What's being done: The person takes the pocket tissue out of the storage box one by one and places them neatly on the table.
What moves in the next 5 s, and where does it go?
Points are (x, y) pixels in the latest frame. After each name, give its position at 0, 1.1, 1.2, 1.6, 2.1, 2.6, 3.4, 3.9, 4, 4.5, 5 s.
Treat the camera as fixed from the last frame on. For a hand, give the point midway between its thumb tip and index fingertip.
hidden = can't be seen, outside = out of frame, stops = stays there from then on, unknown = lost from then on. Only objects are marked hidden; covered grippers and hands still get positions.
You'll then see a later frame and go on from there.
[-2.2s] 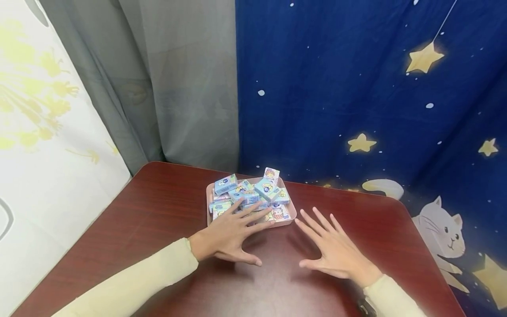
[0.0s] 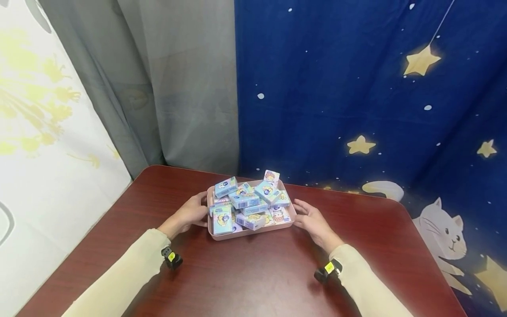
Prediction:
pink plastic tray: (251, 210) (263, 228) (264, 231) (267, 237) stops
light blue tissue pack: (267, 192) (267, 192) (267, 192) (267, 192) (267, 192) (293, 227) (297, 220) (326, 200) (331, 199) (332, 206) (332, 207)
left hand: (206, 202) (216, 213) (218, 214) (223, 218) stops
right hand: (289, 210) (302, 241) (304, 244) (310, 254) (316, 247) (294, 221) (297, 215) (327, 196) (331, 196) (334, 203) (333, 205)

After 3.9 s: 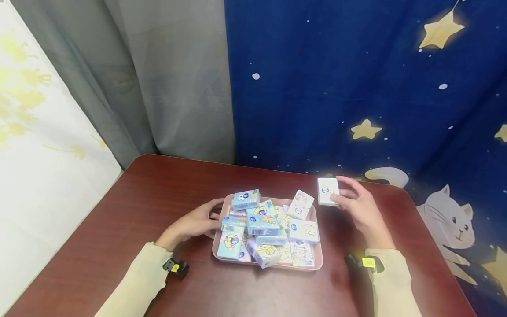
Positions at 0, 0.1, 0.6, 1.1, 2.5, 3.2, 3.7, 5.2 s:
right hand: (329, 186) (333, 187) (335, 194) (335, 195) (335, 193) (301, 219) (297, 229) (301, 225)

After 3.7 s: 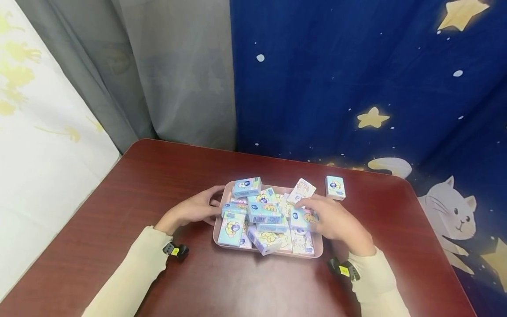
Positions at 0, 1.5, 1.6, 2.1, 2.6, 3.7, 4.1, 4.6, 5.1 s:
light blue tissue pack: (304, 218) (307, 222) (307, 222) (314, 218) (331, 207) (358, 190) (355, 190) stops
right hand: (299, 219) (302, 215) (304, 214) (313, 212) (331, 202) (359, 187) (356, 186) stops

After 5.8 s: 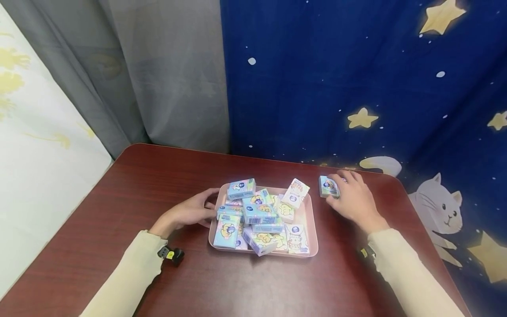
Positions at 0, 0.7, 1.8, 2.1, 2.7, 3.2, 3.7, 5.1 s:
light blue tissue pack: (260, 211) (260, 211) (259, 211) (259, 212) (264, 215) (269, 220) (279, 219) (343, 198)
right hand: (327, 186) (308, 208) (254, 216) (251, 217) (252, 219) (256, 225) (272, 220) (340, 199)

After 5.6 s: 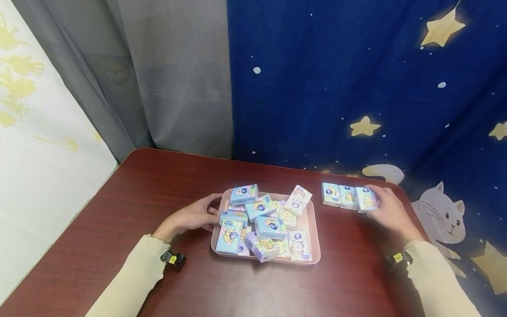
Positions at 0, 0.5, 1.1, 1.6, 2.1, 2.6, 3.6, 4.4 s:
right hand: (363, 200) (367, 203) (365, 202) (366, 201) (365, 200) (367, 197) (304, 215) (269, 226)

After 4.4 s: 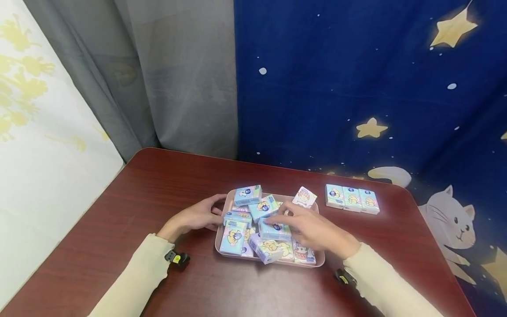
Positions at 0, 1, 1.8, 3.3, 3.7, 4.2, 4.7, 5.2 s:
light blue tissue pack: (275, 229) (276, 234) (284, 238) (309, 229) (320, 220) (337, 213) (352, 209) (366, 207)
right hand: (272, 227) (273, 232) (282, 240) (302, 231) (315, 222) (334, 215) (349, 210) (363, 207)

